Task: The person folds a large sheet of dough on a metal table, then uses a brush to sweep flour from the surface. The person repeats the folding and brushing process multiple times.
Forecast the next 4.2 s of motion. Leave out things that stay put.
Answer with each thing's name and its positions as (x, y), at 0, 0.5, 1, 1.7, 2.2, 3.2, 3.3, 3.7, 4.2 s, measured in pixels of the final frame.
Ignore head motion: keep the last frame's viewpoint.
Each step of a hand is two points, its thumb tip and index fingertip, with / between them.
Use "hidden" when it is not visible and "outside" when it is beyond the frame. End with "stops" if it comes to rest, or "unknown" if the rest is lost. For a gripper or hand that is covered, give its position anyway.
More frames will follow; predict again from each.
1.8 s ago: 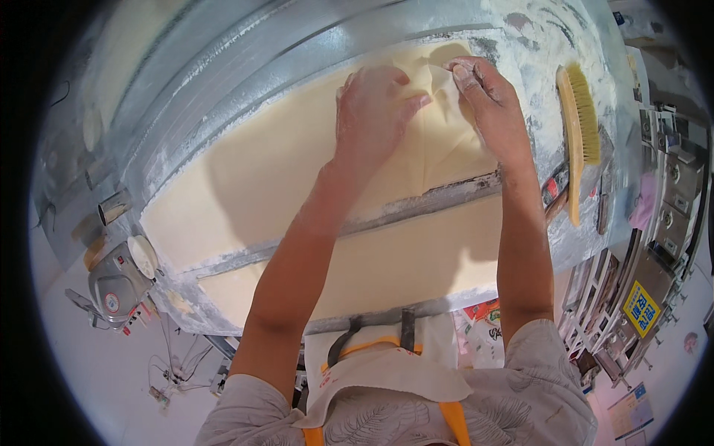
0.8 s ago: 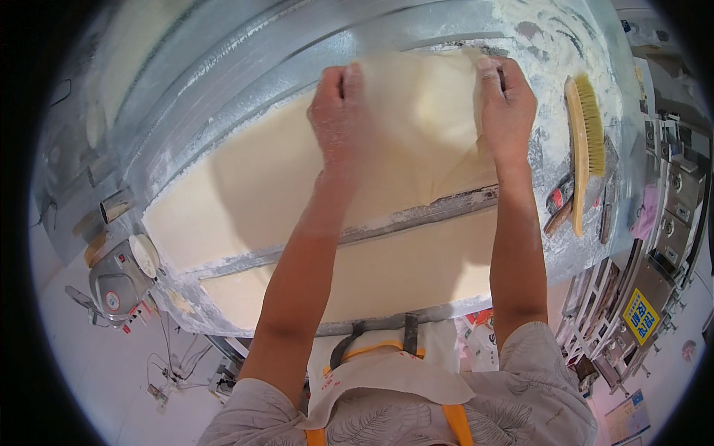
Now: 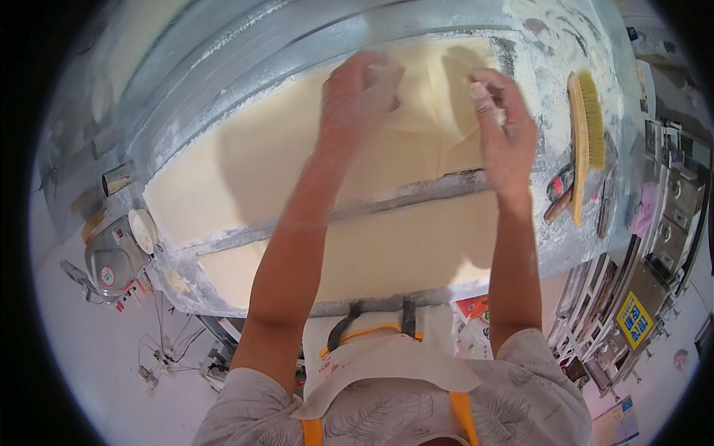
long thin dough sheet: (324, 143) (322, 141) (319, 145) (343, 137) (369, 154) (308, 147) (309, 145) (312, 146) (328, 134)
left hand: (405, 71)/(390, 67) (382, 137)/(371, 136) (383, 132)/(370, 130) (444, 141)/(436, 122) (465, 55)/(466, 42) (303, 112)/(314, 77) (299, 116)/(313, 79) (293, 110)/(311, 79) (294, 117)/(292, 100)
right hand: (485, 87)/(488, 72) (493, 119)/(492, 96) (481, 126)/(480, 114) (484, 125)/(477, 115) (486, 127)/(483, 115) (390, 114)/(392, 133) (387, 116)/(390, 135) (409, 111)/(410, 109) (530, 96)/(523, 91)

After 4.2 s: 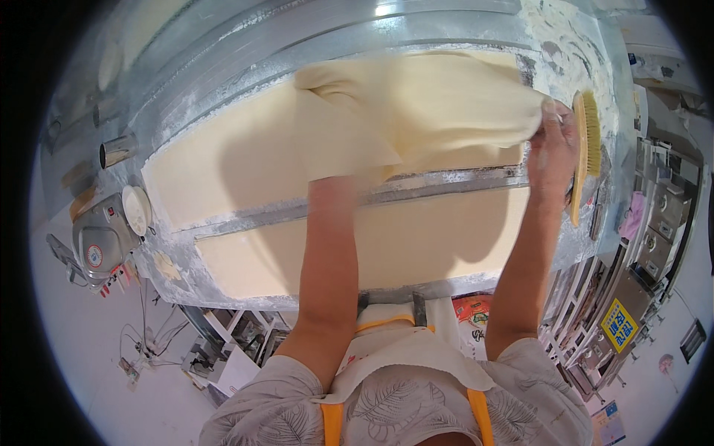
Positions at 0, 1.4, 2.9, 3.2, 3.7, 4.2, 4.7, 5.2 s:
long thin dough sheet: (363, 120) (180, 224) (261, 312) (347, 278) (386, 269) (391, 264) (393, 258) (392, 251)
left hand: (323, 102)/(322, 86) (120, 228)/(113, 203) (151, 308)/(144, 311) (194, 274)/(184, 278) (212, 259)/(203, 253) (235, 252)/(229, 246) (226, 249)/(228, 234) (238, 237)/(241, 222)
right hand: (547, 107)/(540, 102) (266, 224)/(263, 217) (445, 260)/(451, 233) (470, 253)/(474, 233) (512, 247)/(509, 234) (526, 238)/(523, 231) (524, 225)/(522, 225) (526, 224)/(527, 228)

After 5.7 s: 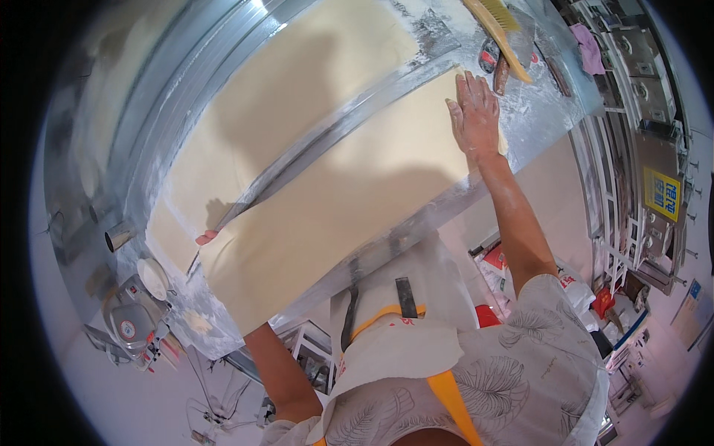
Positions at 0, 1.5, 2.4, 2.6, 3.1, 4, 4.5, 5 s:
long thin dough sheet: (346, 195) (359, 211) (356, 171) (345, 172) (343, 182) (357, 193) stops
left hand: (208, 253)/(208, 235) (225, 282)/(224, 259) (224, 291)/(216, 273) (226, 300)/(216, 285) (248, 312)/(252, 301) (258, 279)/(236, 266) (278, 255)/(252, 237) (347, 202)/(336, 182)
right hand: (451, 103)/(460, 77) (452, 103)/(459, 77) (217, 275)/(229, 262) (213, 283)/(216, 272) (215, 278)/(215, 264) (289, 288)/(269, 277) (302, 247)/(286, 223) (459, 137)/(462, 109)

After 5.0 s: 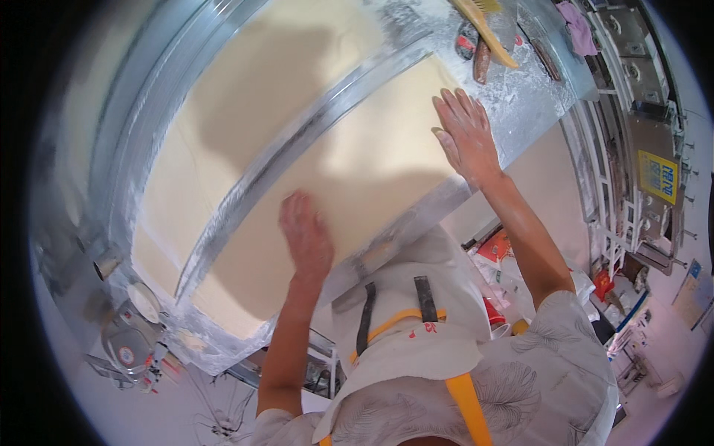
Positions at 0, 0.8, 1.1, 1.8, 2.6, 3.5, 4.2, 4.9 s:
long thin dough sheet: (335, 184) (342, 187) (340, 184) (350, 187) (310, 188) stops
wooden brush with yellow bristles: (479, 19) (479, 19) (479, 19) (479, 19) (479, 19) (479, 19) (479, 19) outside
left hand: (321, 214)/(307, 194) (423, 61)/(421, 56) (421, 63)/(416, 58) (430, 67)/(432, 49) (428, 165)/(411, 132) (380, 242)/(378, 236) (334, 318)/(334, 312) (335, 325)/(335, 321)
right hand: (439, 133)/(440, 101) (474, 157)/(485, 152) (474, 155)/(486, 143) (482, 148)/(489, 140) outside (434, 45)/(431, 51) (268, 214)/(272, 207) (471, 20)/(482, 6)

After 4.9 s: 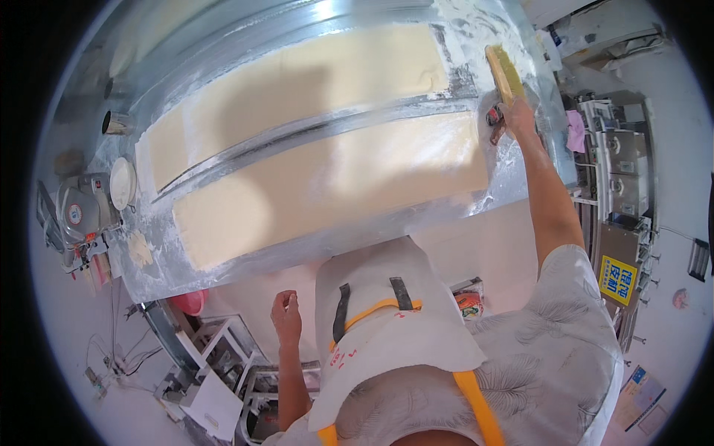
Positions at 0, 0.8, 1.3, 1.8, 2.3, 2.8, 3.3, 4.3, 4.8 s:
wooden brush with yellow bristles: (505, 80) (408, 178) (448, 160) (492, 172) (452, 160) (357, 178) (365, 195) (204, 250) (361, 178)
left hand: (293, 295)/(294, 292) (313, 275)/(312, 271) (277, 298)/(278, 296) (307, 302)/(307, 299) (307, 319)/(306, 315) (278, 321)/(279, 317) (253, 325)/(254, 322) (230, 335)/(231, 332) (222, 334)/(223, 331)
right hand: (502, 102)/(513, 96) (418, 211)/(430, 197) (458, 187)/(443, 195) (494, 212)/(489, 208) (436, 203)/(451, 188) (352, 224)/(368, 205) (379, 241)/(377, 233) (234, 281)/(238, 263) (346, 222)/(362, 207)

